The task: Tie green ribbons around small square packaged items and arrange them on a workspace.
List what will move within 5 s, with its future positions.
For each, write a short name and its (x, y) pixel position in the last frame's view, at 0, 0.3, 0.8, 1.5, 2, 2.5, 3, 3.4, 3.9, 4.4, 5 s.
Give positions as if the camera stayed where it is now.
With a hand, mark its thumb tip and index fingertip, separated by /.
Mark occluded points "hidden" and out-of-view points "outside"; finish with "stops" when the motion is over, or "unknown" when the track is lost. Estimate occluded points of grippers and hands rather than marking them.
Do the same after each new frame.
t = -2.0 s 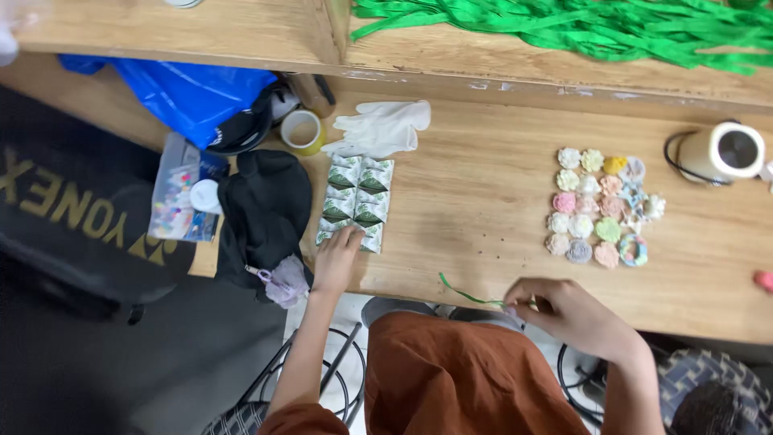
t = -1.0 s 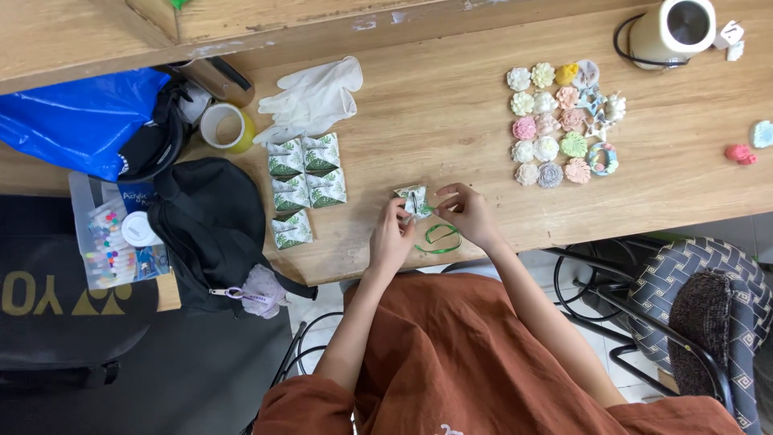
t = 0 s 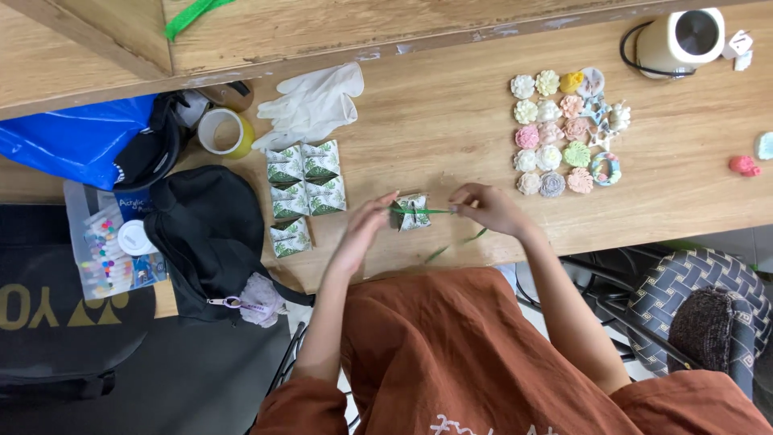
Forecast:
green ribbon strip: (444, 213) (426, 216) (426, 211) (435, 207) (439, 186) (436, 223) (447, 220) (446, 199) (422, 211) (426, 199) (420, 208)
left hand: (387, 214)/(392, 215) (330, 203)/(337, 198) (395, 201)/(400, 188) (452, 203)/(452, 196) (434, 192)/(440, 192) (443, 229)/(443, 226) (437, 239)/(446, 229) (429, 229)/(429, 224) (336, 237)/(326, 223) (394, 218)/(377, 201) (406, 218)/(401, 200)
right hand: (454, 208)/(452, 200) (503, 224)/(496, 221) (484, 202)/(475, 194) (464, 192)/(471, 166) (463, 179)/(461, 185) (468, 185)/(447, 178) (441, 199)/(437, 215) (485, 160)/(479, 167) (516, 185)/(508, 185) (454, 210)/(453, 185) (440, 211)/(441, 190)

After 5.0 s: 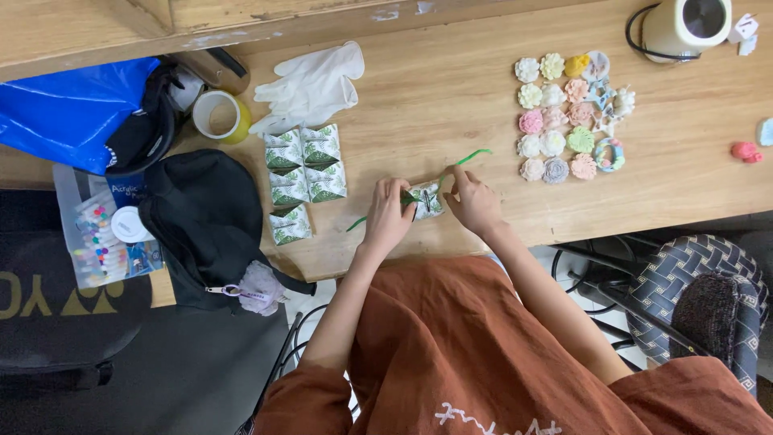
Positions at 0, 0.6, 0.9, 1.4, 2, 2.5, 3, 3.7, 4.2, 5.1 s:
left hand: (413, 204)/(409, 185) (417, 202)/(411, 198) (418, 198)/(421, 199) (429, 188)/(433, 180) (423, 188)/(423, 182) (441, 197)/(442, 191) (430, 189)/(436, 184) (434, 190)/(430, 189) (431, 188)/(433, 183) (424, 193)/(424, 182)
right hand: (448, 196)/(449, 174) (447, 191)/(449, 183) (454, 190)/(457, 175) (454, 193)/(447, 180) (454, 185)/(452, 182) (445, 189)/(440, 184) (446, 186)/(441, 189) (446, 183)/(448, 183) (450, 186)/(453, 185) (432, 202)/(433, 190)

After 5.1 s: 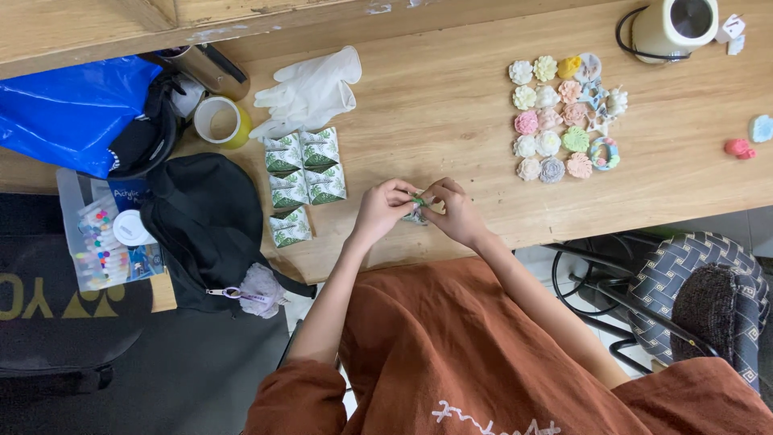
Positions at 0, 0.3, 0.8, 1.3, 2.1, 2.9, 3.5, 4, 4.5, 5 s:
small white and green leaf-print gift box: (417, 209) (416, 210) (420, 212) (421, 215) (401, 213) (396, 126) (387, 118) stops
green ribbon strip: (419, 201) (415, 205) (422, 209) (425, 212) (406, 214) (398, 118) (382, 111) stops
left hand: (415, 202)/(415, 191) (410, 204)/(411, 194) (415, 204)/(418, 198) (417, 210)/(418, 206) (367, 233)/(366, 225) (356, 229)/(355, 220) (369, 212)/(369, 204) (376, 220)/(376, 211) (375, 222)/(377, 215) (407, 201)/(410, 191)
right hand: (423, 211)/(423, 199) (422, 214)/(422, 206) (431, 209)/(426, 193) (439, 210)/(440, 209) (410, 221)/(420, 221) (407, 124)/(418, 122) (425, 119)/(411, 104) outside unknown

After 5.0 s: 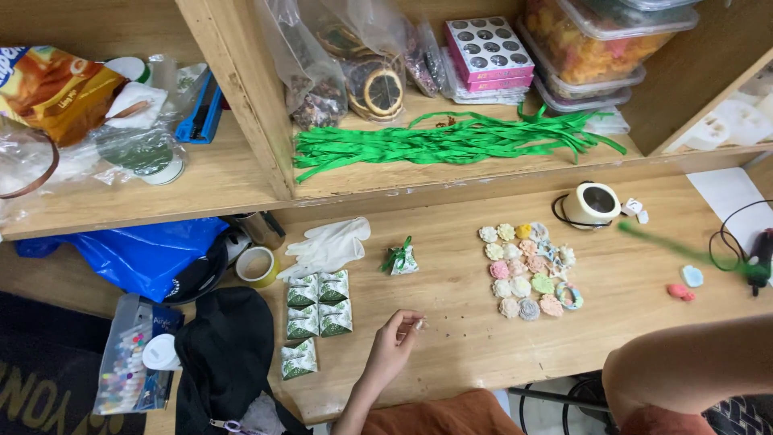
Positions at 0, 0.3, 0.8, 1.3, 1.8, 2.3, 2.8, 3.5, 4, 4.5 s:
small white and green leaf-print gift box: (335, 318) (335, 318) (335, 318) (335, 318) (347, 324) (389, 328) (388, 327) (383, 318) stops
green ribbon strip: (682, 250) (423, 329) (414, 333) (401, 347) (398, 371) (422, 365) (419, 370) (419, 340) (421, 334) (416, 321)
left hand: (418, 328)/(420, 320) (454, 337)/(452, 303) (395, 312)/(412, 305) (381, 323)/(390, 312) (348, 323)/(345, 321) (402, 349)/(389, 331) (392, 350)/(388, 329) (365, 331)/(377, 322) (364, 311)/(370, 308) (410, 321)/(407, 307)
right hand: (748, 375)/(736, 365) (447, 308)/(445, 304) (429, 336)/(425, 338) (423, 341)/(422, 346) (425, 349)/(425, 352) (421, 336)/(423, 339) (410, 334)/(415, 334) (441, 343)/(440, 342) (472, 331)/(468, 322) (452, 310)/(447, 301)

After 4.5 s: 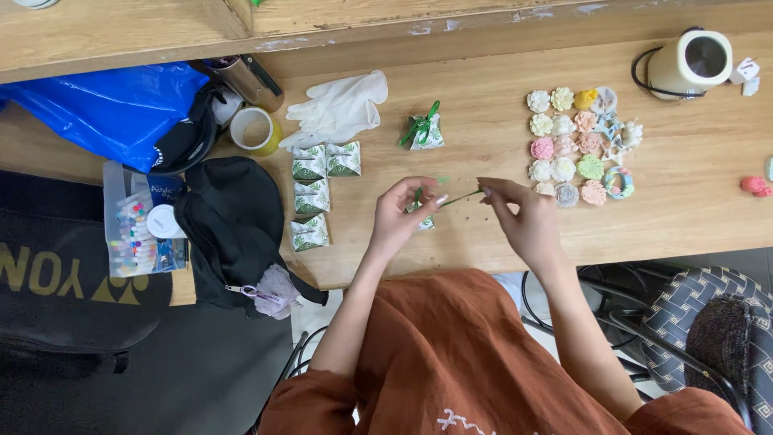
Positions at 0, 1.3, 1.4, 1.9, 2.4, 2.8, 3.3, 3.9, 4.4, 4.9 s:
green ribbon strip: (444, 202) (427, 190) (427, 189) (434, 198) (437, 208) (435, 212) (432, 210) (399, 210) stops
left hand: (436, 201)/(434, 185) (438, 203)/(439, 196) (438, 201)/(442, 195) (438, 205)/(433, 182) (423, 216)/(430, 195) (408, 221)/(427, 197) (427, 219)/(426, 203) (391, 216)/(385, 200) (405, 217)/(398, 201) (407, 217)/(402, 201)
right hand: (492, 193)/(486, 181) (443, 185)/(440, 187) (444, 180)/(439, 184) (475, 187)/(457, 177) (447, 186)/(420, 187) (443, 202)/(423, 187) (441, 217)/(439, 205) (470, 206)/(468, 202) (415, 228)/(411, 189) (423, 204)/(425, 219)

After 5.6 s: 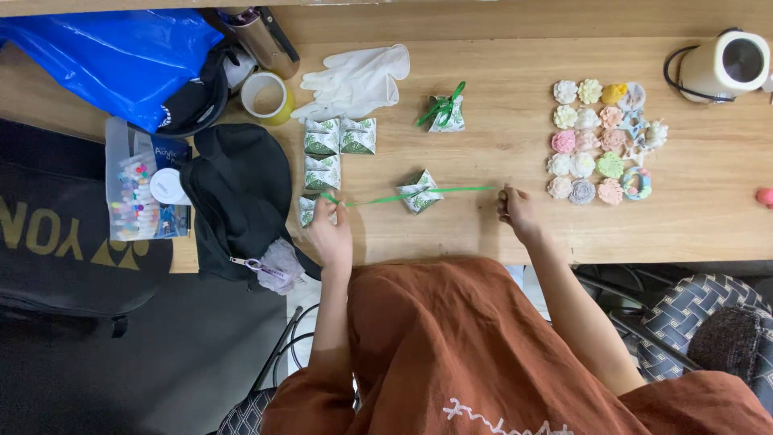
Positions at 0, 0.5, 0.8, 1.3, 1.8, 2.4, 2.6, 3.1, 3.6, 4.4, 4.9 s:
left hand: (341, 202)/(335, 193) (414, 208)/(403, 184) (414, 206)/(403, 198) (407, 204)/(405, 205) (417, 183)/(422, 174) (412, 183)/(412, 179) (413, 183)/(417, 177) (423, 195)/(426, 188) stops
right hand: (505, 183)/(503, 198) (445, 199)/(448, 176) (441, 201)/(446, 192) (447, 198)/(447, 199) (444, 183)/(436, 176) (438, 180)/(431, 178) (436, 179)/(432, 177) (430, 180)/(424, 179) (431, 191)/(429, 192) (433, 189)/(441, 189) (436, 194)/(443, 194)

